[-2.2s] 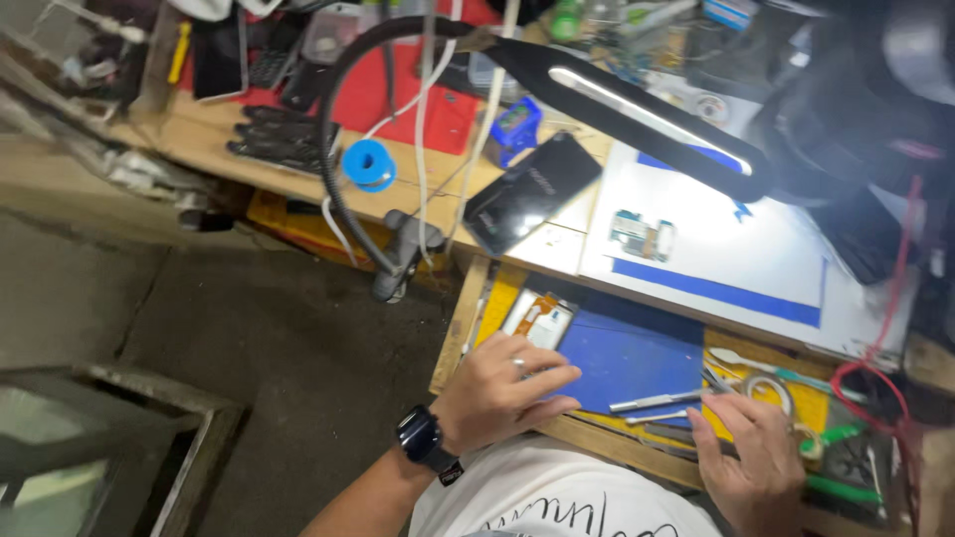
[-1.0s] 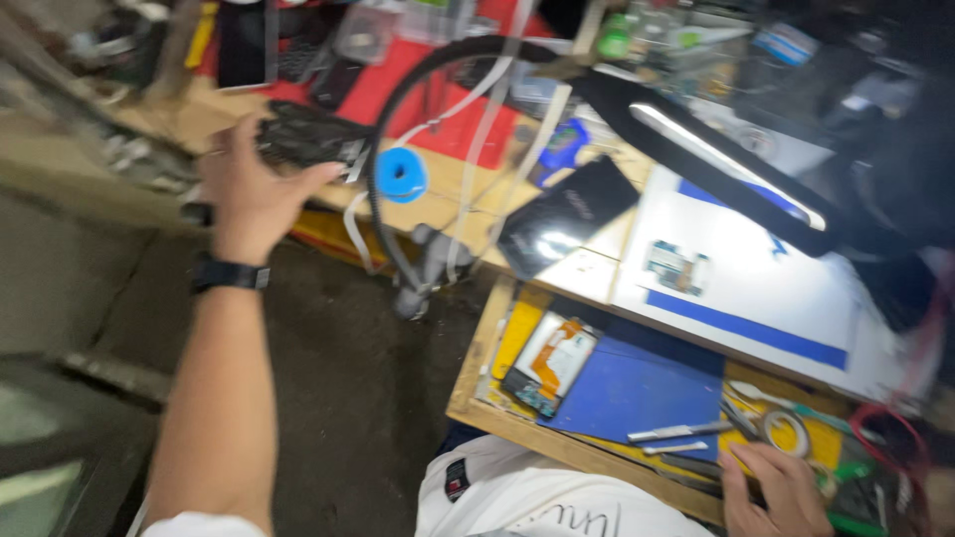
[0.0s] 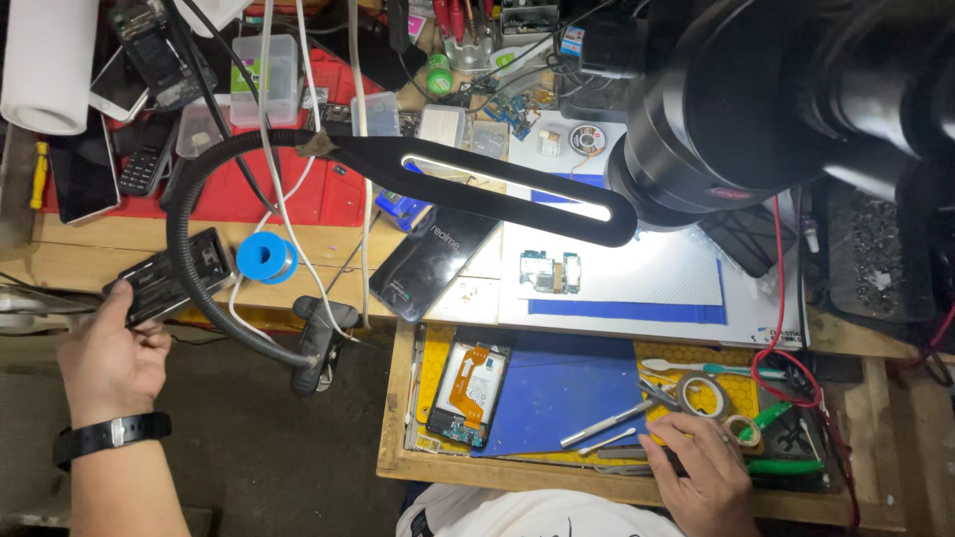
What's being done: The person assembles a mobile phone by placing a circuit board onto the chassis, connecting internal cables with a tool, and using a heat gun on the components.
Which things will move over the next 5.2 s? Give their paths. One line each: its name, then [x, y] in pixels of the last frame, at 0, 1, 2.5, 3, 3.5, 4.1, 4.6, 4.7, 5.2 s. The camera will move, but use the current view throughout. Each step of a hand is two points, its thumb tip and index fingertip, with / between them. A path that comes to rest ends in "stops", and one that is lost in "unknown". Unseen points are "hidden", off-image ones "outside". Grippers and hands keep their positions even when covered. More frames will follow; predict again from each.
black metal PCB holder fixture: [170, 277] [347, 473] [564, 365] stops
small blue phone circuit board: [549, 273] [549, 273] [577, 335] stops
left hand: [121, 287]/[119, 292] [292, 452]/[299, 423] [546, 397]/[527, 356] [559, 374]/[543, 329] stops
right hand: [646, 438]/[656, 423] [566, 303]/[573, 252] [594, 369]/[617, 328] [592, 374]/[617, 322] [599, 374]/[617, 329] [606, 370]/[616, 336] [605, 373]/[616, 336] [605, 374]/[617, 336] [606, 371]/[626, 325]

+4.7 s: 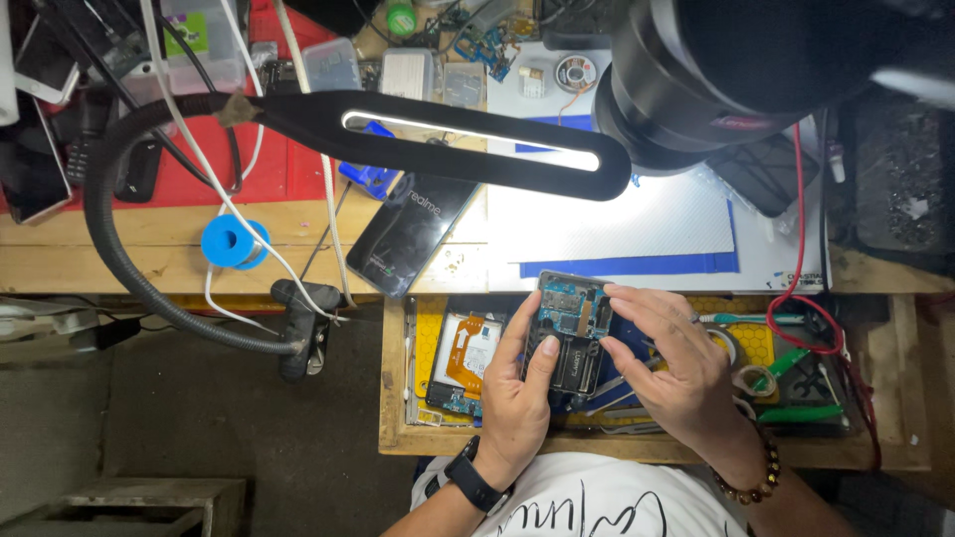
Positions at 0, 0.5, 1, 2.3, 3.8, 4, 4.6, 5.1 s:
left hand: [553, 342]/[542, 294] [560, 343]/[543, 293] [548, 338]/[542, 293] [531, 333]/[544, 308] [520, 326]/[535, 299] [525, 325]/[538, 303] [531, 322]/[539, 304] [533, 318]/[539, 313]
right hand: [605, 342]/[615, 301] [605, 340]/[625, 289] [604, 340]/[621, 289] [607, 353]/[621, 300] [557, 289]/[552, 279] [559, 288]/[552, 280] [561, 294]/[555, 286] [575, 321]/[573, 277]

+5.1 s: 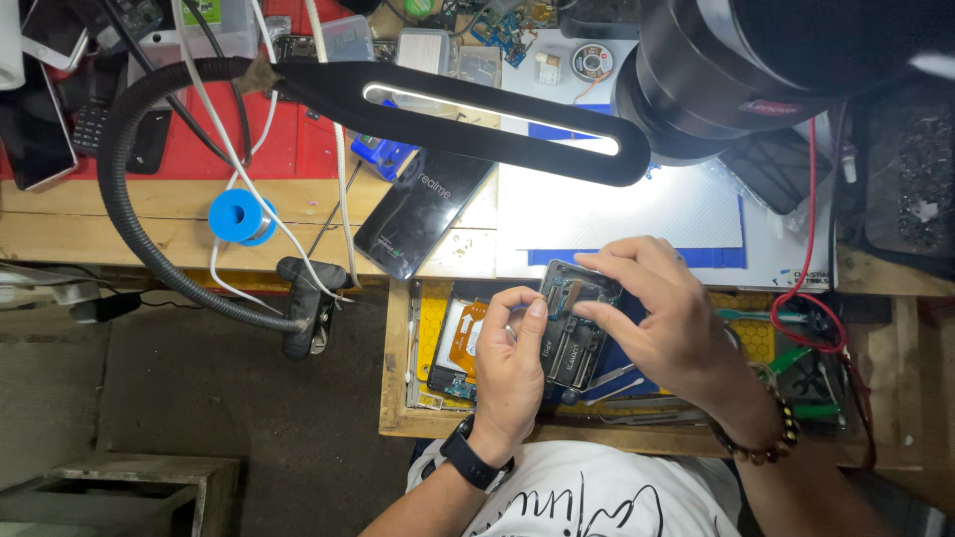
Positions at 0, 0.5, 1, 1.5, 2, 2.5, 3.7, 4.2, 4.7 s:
black metal PCB holder fixture: [573, 328] [573, 327] [575, 327] [578, 327] [577, 330] [574, 325] [571, 316] [560, 307] [556, 308]
left hand: [539, 306]/[545, 301] [538, 306]/[543, 299] [538, 310]/[543, 295] [538, 309]/[546, 300] [541, 311]/[546, 300] [538, 309]/[547, 297] [552, 329]/[540, 279] [532, 338]/[515, 293] [518, 360]/[501, 309]
right hand: [582, 309]/[583, 264] [604, 335]/[618, 294] [604, 338]/[612, 293] [608, 344]/[616, 293] [615, 340]/[615, 294] [615, 334]/[614, 292] [616, 327]/[622, 287] [605, 322]/[615, 289] [601, 320]/[609, 288]

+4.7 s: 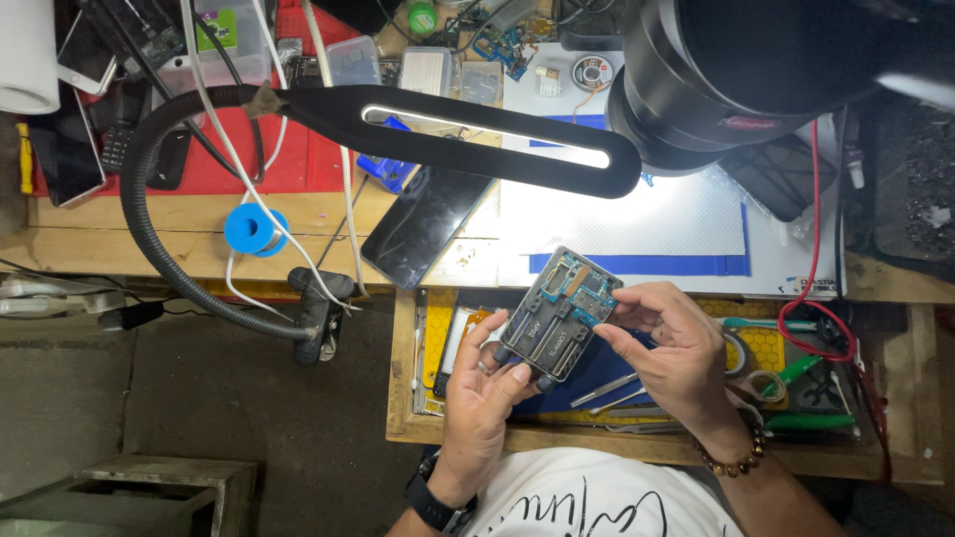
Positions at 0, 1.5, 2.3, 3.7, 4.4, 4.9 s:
left hand: [522, 365]/[507, 316] [536, 380]/[526, 345] [532, 373]/[532, 345] [522, 362]/[536, 343] [494, 349]/[516, 350] [494, 349]/[512, 335]

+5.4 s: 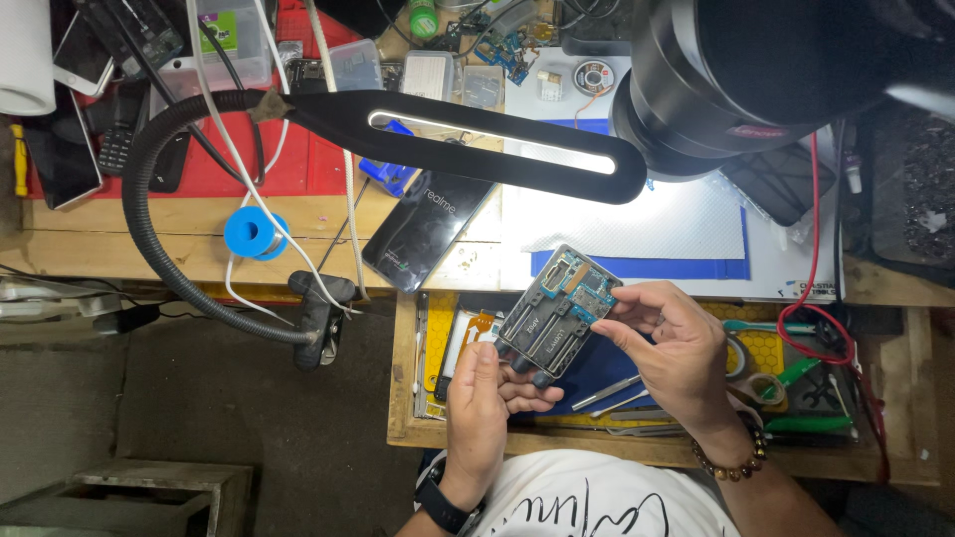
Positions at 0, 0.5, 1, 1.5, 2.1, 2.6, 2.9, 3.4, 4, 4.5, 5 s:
left hand: [489, 346]/[514, 356] [493, 346]/[513, 353] [490, 344]/[513, 363] [493, 343]/[512, 356] [521, 359]/[531, 357] [519, 356]/[533, 358] [519, 356]/[533, 359] [513, 354]/[539, 365] [514, 353]/[534, 364] [526, 362]/[539, 358] [534, 370]/[545, 363]
right hand: [602, 325]/[610, 293] [601, 326]/[610, 293] [602, 325]/[611, 294] [602, 324]/[611, 292] [603, 322]/[612, 290] [591, 298]/[619, 267] [580, 294]/[606, 267] stops

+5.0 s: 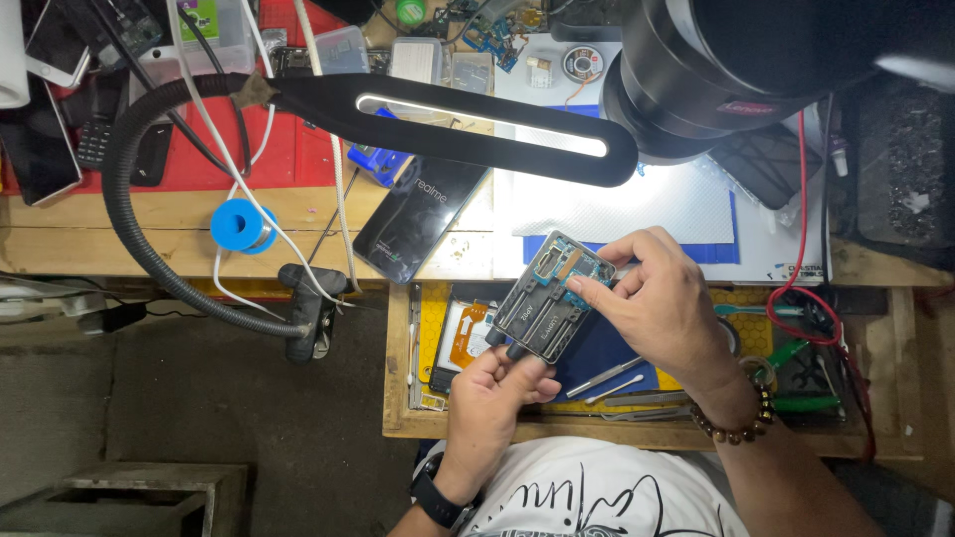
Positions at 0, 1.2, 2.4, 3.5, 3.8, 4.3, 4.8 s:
left hand: [530, 361]/[542, 353] [536, 361]/[546, 355] [484, 330]/[505, 342] [526, 361]/[525, 338] [530, 366]/[529, 338] [519, 356]/[530, 337] [505, 338]/[532, 335]
right hand: [575, 282]/[602, 260] [575, 281]/[602, 261] [577, 284]/[606, 264] [578, 282]/[604, 265] [578, 283]/[604, 264] [578, 286]/[606, 262] [561, 349]/[584, 276]

